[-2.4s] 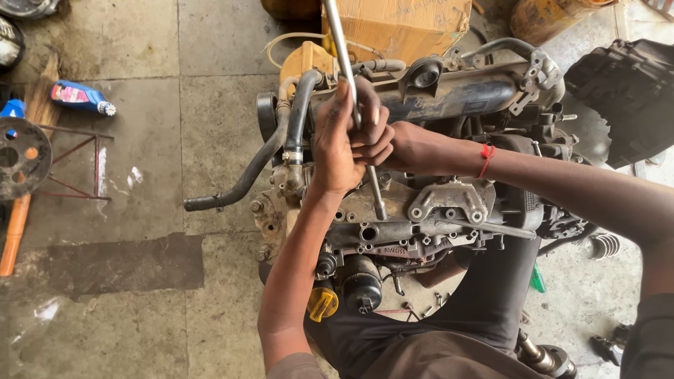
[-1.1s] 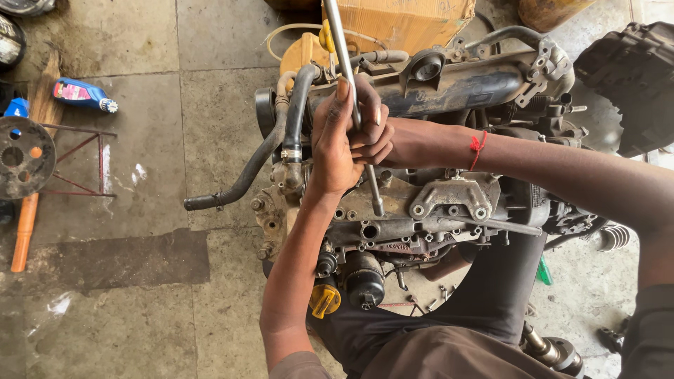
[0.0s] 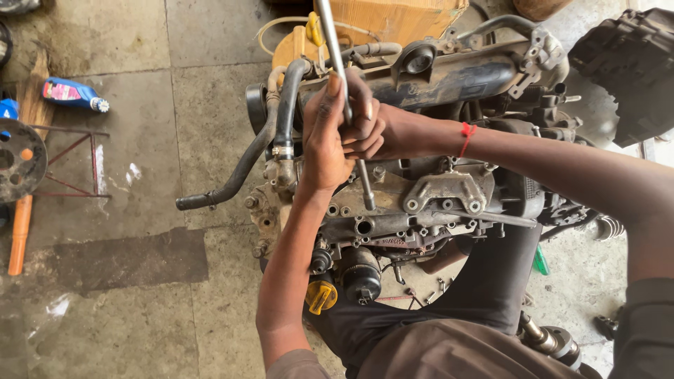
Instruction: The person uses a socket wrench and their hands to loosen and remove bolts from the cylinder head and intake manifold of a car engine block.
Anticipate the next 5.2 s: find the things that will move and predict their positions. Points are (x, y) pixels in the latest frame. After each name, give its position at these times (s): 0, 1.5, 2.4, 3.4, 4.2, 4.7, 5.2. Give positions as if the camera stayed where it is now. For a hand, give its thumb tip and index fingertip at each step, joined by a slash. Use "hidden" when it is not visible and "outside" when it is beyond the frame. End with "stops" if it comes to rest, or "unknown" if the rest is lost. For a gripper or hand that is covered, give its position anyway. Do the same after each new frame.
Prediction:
metal T-handle socket wrench: (341, 84) outside (564, 90) (552, 91) (559, 93) (558, 86) (555, 69)
left hand: (327, 81)/(361, 116) (671, 94)/(656, 101) (513, 103)/(515, 97) (518, 113)/(527, 90) (525, 108)/(533, 95) (529, 109)/(533, 100) (529, 99)/(533, 91)

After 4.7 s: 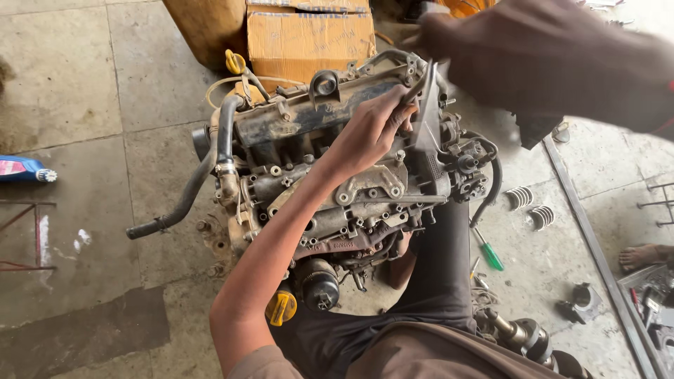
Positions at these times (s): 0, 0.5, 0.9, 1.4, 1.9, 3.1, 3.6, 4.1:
left hand: (411, 112)/(413, 106) (409, 104)/(411, 100) (409, 114)/(414, 103) (408, 107)/(413, 92) (413, 113)/(410, 109) (415, 113)/(419, 104) (406, 119)/(416, 85) (422, 115)/(417, 108)
right hand: (461, 73)/(468, 59) (467, 77)/(455, 59) (487, 82)/(455, 50) (449, 100)/(439, 79) (447, 91)/(435, 76) (450, 103)/(441, 85) (454, 115)/(435, 103) (467, 111)/(482, 100)

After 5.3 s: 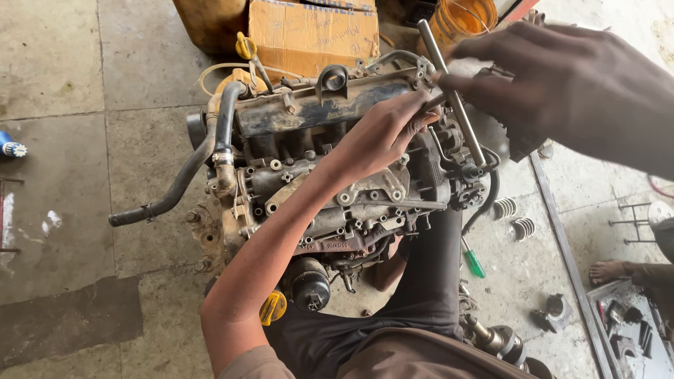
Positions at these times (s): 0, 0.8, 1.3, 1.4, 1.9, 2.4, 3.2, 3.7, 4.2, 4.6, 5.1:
metal T-handle socket wrench: (442, 98) (439, 103) (420, 105) (428, 105) (451, 110) (432, 122) (411, 105) (411, 107) (406, 75) (367, 103) (403, 100)
left hand: (428, 123)/(432, 109) (431, 122)/(435, 107) (431, 122)/(436, 107) (430, 123)/(435, 108) (431, 127)/(433, 118) (463, 134)/(443, 62) (410, 59)/(424, 84) (408, 131)/(411, 106) (392, 100)/(406, 81) (349, 115)/(358, 98) (385, 120)/(402, 96)
right hand: (483, 109)/(460, 69) (495, 129)/(439, 86) (480, 134)/(433, 88) (473, 133)/(432, 90) (494, 83)/(445, 82) (466, 126)/(443, 94) (418, 98)/(439, 83) (415, 104)/(446, 93) unknown

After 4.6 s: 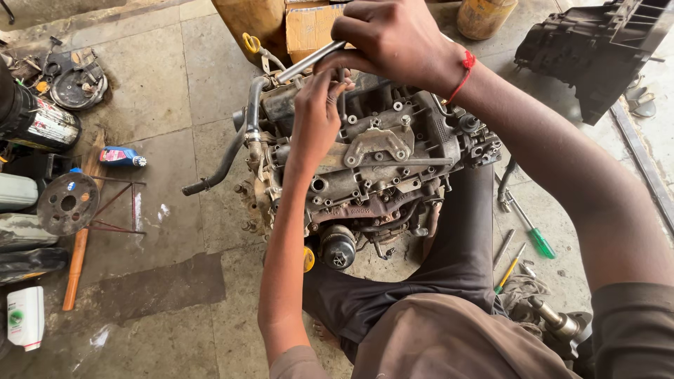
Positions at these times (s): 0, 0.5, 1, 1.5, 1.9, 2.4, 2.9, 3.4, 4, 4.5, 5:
metal T-handle socket wrench: (340, 68) (369, 59) (369, 63) (370, 63) (366, 72) (374, 70) (373, 69) (372, 66) (346, 52) (320, 103) (305, 100)
left hand: (342, 87)/(345, 70) (371, 84)/(378, 60) (369, 85)/(376, 67) (372, 84)/(374, 72) (372, 82)/(367, 73) (369, 49)/(372, 7) (362, 40)/(379, 13) (368, 33)/(384, 10) (353, 78)/(356, 64) (327, 113)/(331, 107) (326, 114)/(327, 108)
right hand: (334, 64)/(357, 40) (368, 64)/(398, 37) (370, 67)/(394, 35) (370, 72)/(386, 40) (368, 76)/(355, 34) (348, 58)/(359, 37) (354, 45)/(359, 33) (351, 44)/(362, 32) (313, 6)/outside (295, 77)/(325, 63) (300, 88)/(306, 58)

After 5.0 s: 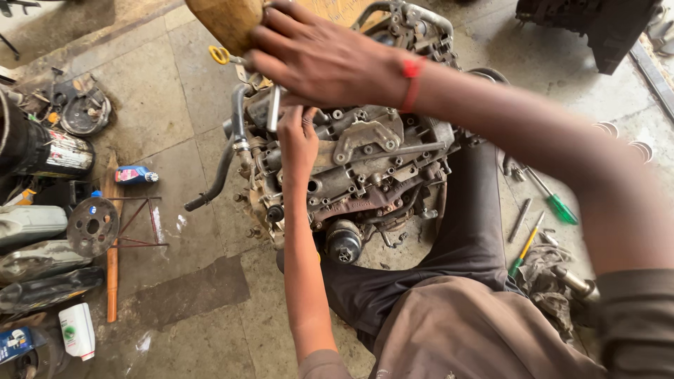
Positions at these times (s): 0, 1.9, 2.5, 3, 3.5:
metal T-handle socket wrench: (282, 97) (301, 59) (304, 55) (312, 58) (313, 63)
left hand: (312, 107)/(312, 100) (319, 65)/(327, 59) (323, 68)/(331, 65) (328, 70)/(334, 69) (320, 69)/(328, 66)
right hand: (267, 88)/(267, 57) (333, 18)/(316, 8) (331, 54)/(317, 59) (317, 30)/(288, 25) (347, 64)/(331, 57)

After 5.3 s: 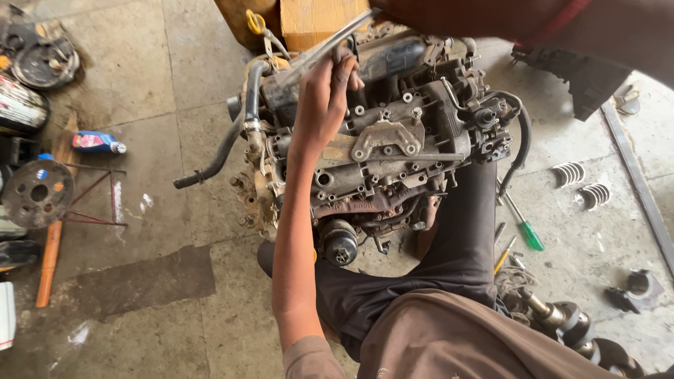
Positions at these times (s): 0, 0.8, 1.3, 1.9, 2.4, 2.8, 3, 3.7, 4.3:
metal T-handle socket wrench: (340, 44) (339, 45) (339, 62) (348, 77) (334, 51) (337, 77) (298, 64) (295, 81) (329, 71)
left hand: (352, 62)/(358, 66) (355, 67)/(349, 53) (312, 73)/(338, 58) outside/(351, 23) (289, 29)/(312, 19) outside/(362, 1) outside outside outside/(363, 4)
right hand: (403, 52)/(404, 20) (366, 56)/(339, 42) (376, 26)/(362, 15) (360, 93)/(367, 85) unknown

